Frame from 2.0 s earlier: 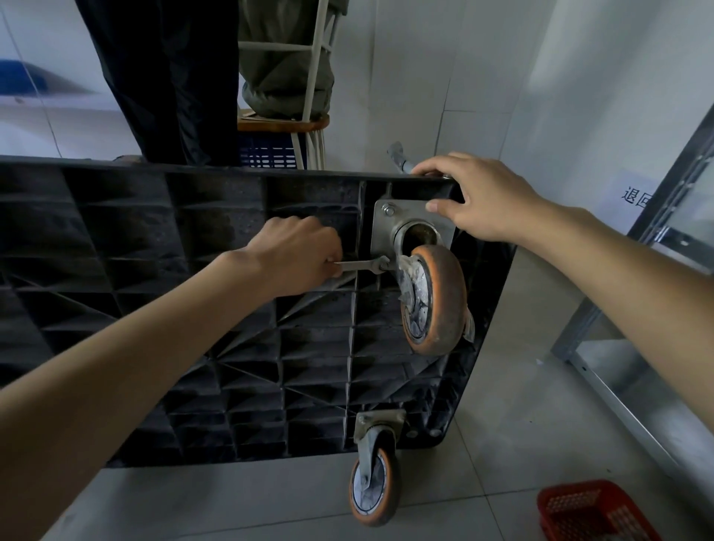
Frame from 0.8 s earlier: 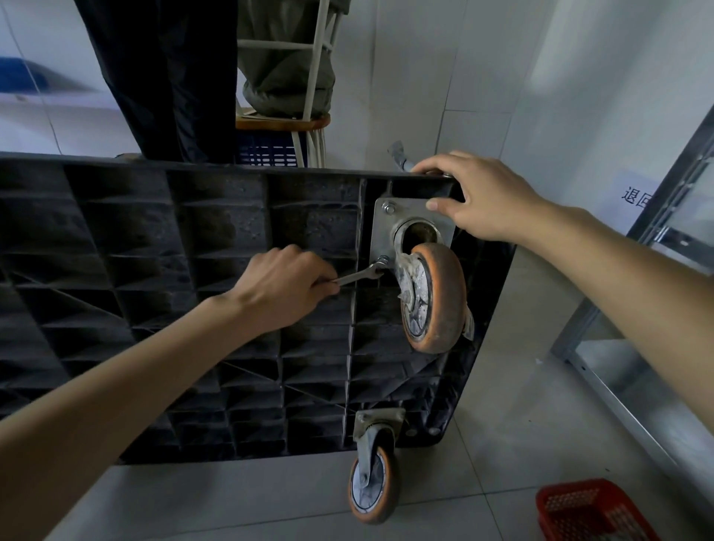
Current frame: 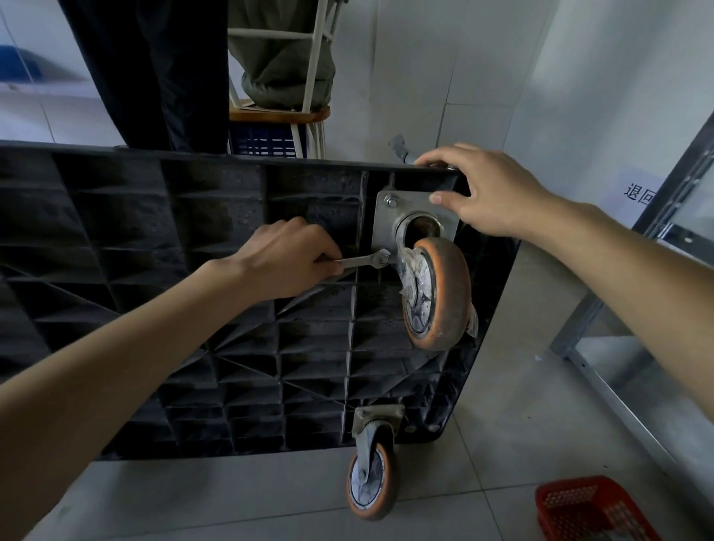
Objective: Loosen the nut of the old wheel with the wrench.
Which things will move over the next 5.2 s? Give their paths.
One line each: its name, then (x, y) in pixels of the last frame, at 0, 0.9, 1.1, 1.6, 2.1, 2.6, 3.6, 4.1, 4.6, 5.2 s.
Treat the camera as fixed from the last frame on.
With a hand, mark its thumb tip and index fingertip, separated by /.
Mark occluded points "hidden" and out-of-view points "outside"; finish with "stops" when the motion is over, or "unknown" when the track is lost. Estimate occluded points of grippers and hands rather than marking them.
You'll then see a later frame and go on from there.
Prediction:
steel open-end wrench: (340, 263) (364, 328) (357, 316) (350, 333) (378, 404) (413, 485) outside outside outside hidden
left hand: (345, 261)/(342, 271) (364, 329)/(362, 347) (359, 315)/(356, 336) (349, 324)/(340, 350) (363, 387)/(347, 407) (397, 470)/(387, 474) outside (360, 388)/(355, 373) (395, 238)/(386, 207) (387, 258)/(390, 225)
right hand: (431, 196)/(418, 162) (432, 196)/(419, 161) (433, 193)/(419, 158) (447, 202)/(440, 149) (540, 279)/(540, 218) (488, 457)/(478, 401) outside/(411, 507) (514, 402)/(504, 354) (499, 192)/(493, 127) (439, 196)/(430, 137)

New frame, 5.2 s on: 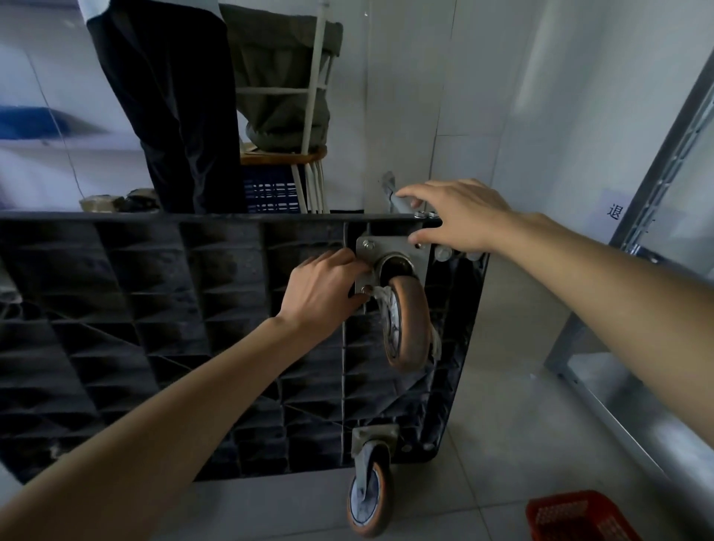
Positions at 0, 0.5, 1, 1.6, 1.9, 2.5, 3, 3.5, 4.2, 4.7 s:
left hand: (367, 293)/(368, 265) (362, 305)/(361, 286) (365, 305)/(361, 289) (362, 302)/(356, 292) (359, 302)/(358, 286) (363, 302)/(354, 290) (366, 301)/(355, 288) (362, 301)/(361, 286) stops
right hand: (407, 241)/(399, 191) (402, 243)/(392, 197) (403, 241)/(393, 200) (402, 243)/(394, 208) stops

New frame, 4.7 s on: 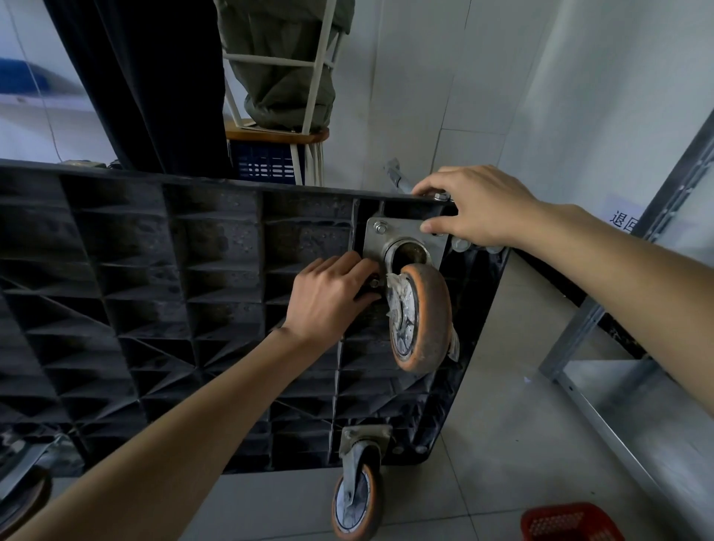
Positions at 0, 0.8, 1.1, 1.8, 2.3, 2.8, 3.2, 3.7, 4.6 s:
steel hex nut: (375, 283) (374, 282) (372, 283) (373, 282) (375, 282) (377, 282) (378, 282) (376, 282) (353, 282)
left hand: (372, 294)/(367, 272) (376, 292)/(366, 273) (372, 285)/(368, 272) (376, 291)/(368, 265) (372, 291)/(370, 264) (373, 293)/(372, 265) (374, 292)/(372, 262) (375, 293)/(369, 268) (352, 285)/(348, 272)

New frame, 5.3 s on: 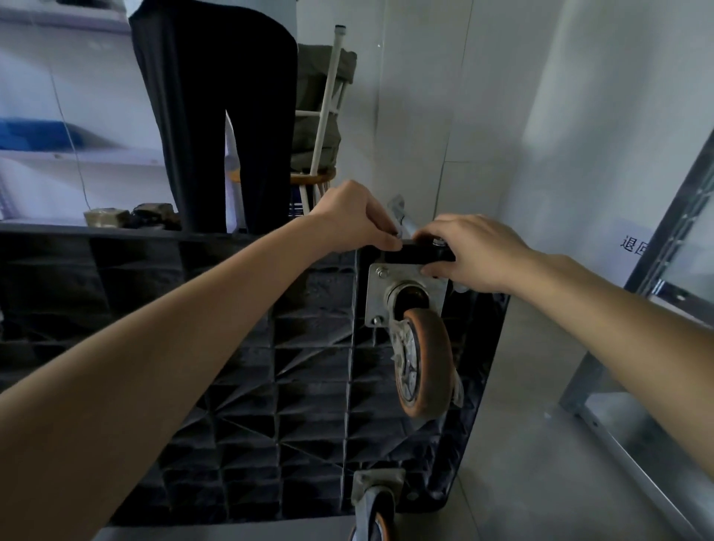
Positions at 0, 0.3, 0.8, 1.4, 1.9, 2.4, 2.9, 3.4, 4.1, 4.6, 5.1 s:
steel open-end wrench: hidden hidden hidden hidden hidden hidden outside outside outside (352, 512) (332, 336)
left hand: (399, 246)/(396, 233) (400, 246)/(396, 236) (395, 234)/(394, 231) (391, 235)/(392, 228) (374, 236)/(375, 220) (365, 313)/(362, 291) outside/(358, 520) outside outside (353, 506)/(352, 514) (325, 332)/(330, 330)
right hand: (420, 264)/(411, 235) (418, 265)/(412, 237) (418, 267)/(411, 234) (414, 267)/(410, 229) (418, 277)/(414, 212) (492, 319)/(491, 246) (484, 523)/(483, 451) outside/(418, 531) outside/(418, 517) (448, 521)/(450, 456) (511, 327)/(518, 276)

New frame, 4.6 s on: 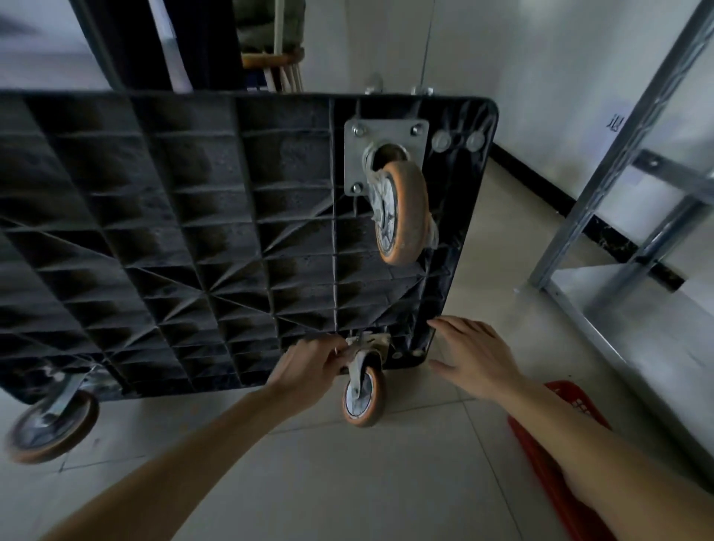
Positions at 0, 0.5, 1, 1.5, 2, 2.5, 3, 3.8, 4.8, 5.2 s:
steel open-end wrench: (344, 355) (312, 193) (326, 144) (328, 152) (342, 169) (337, 164) (339, 162) (357, 183) (327, 144) (327, 137)
left hand: (345, 352)/(344, 358) (305, 193)/(310, 193) (325, 141)/(326, 143) (329, 148)/(321, 154) (345, 171)/(339, 183) (337, 164)/(336, 177) (339, 167)/(341, 177) (357, 172)/(363, 197) (329, 144)/(320, 162) (329, 135)/(321, 147)
right hand: (424, 358)/(427, 312) (484, 177)/(495, 126) (380, 124)/(379, 71) (385, 131)/(382, 88) (387, 132)/(384, 90) (386, 133)/(383, 91) (386, 132)/(383, 90) (388, 132)/(384, 92) (387, 129)/(384, 89) (386, 135)/(383, 94)

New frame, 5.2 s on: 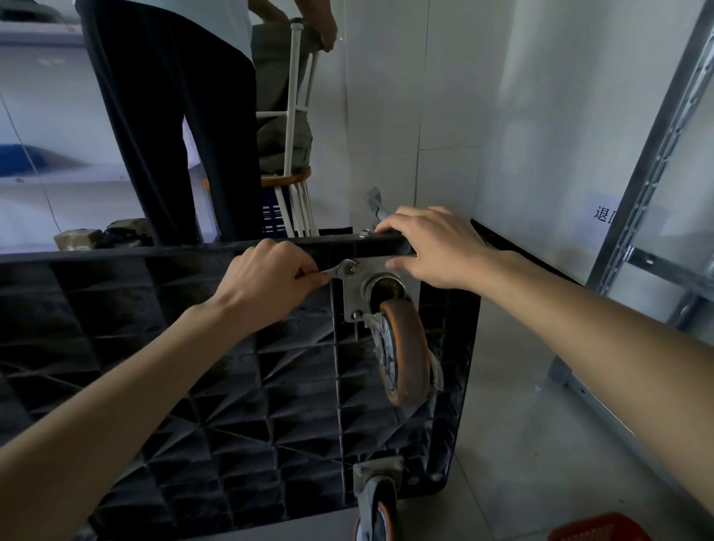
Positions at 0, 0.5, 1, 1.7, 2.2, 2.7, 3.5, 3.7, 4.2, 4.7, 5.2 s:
steel open-end wrench: (325, 274) (354, 324) (326, 286) (325, 275) (327, 269) (319, 329) (330, 299) (326, 310) (321, 273) (330, 270) (342, 320)
left hand: (327, 269)/(320, 280) (362, 304)/(354, 336) (324, 287)/(315, 312) (329, 273)/(326, 282) (330, 263)/(317, 273) (334, 304)/(322, 335) (337, 300)/(328, 326) (330, 306)/(317, 340) (325, 274)/(319, 291) (337, 271)/(326, 278) (351, 295)/(350, 323)

